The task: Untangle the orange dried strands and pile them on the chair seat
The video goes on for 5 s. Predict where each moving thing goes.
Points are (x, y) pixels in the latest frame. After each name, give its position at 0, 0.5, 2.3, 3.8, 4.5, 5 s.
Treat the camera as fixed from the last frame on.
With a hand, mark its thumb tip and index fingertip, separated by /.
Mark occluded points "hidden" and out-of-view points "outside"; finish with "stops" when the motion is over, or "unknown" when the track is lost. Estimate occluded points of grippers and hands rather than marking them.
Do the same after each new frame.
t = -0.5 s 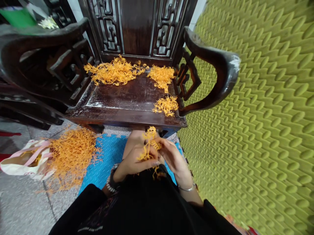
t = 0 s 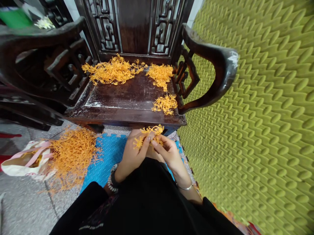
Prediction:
tangled bunch of orange dried strands: (149, 137) hidden hidden (141, 142) (139, 157) (142, 150)
right hand: (151, 142)/(153, 145) (153, 154)/(158, 162) (160, 151)/(159, 161) (139, 122)/(137, 123) (171, 103)/(165, 114) (149, 132)/(140, 132)

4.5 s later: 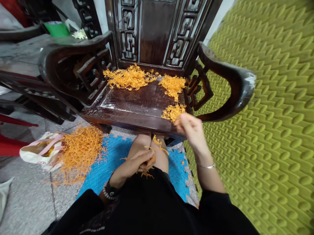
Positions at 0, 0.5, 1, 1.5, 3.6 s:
tangled bunch of orange dried strands: (147, 163) (151, 157) (167, 161) (146, 147) hidden
left hand: (154, 154)/(148, 168) (155, 150)/(151, 164) (166, 149)/(157, 166) (147, 136)/(149, 140) unknown
right hand: (185, 116)/(178, 125) (160, 140)/(151, 139) (180, 127)/(170, 127) (182, 110)/(183, 103) (170, 114)/(173, 107)

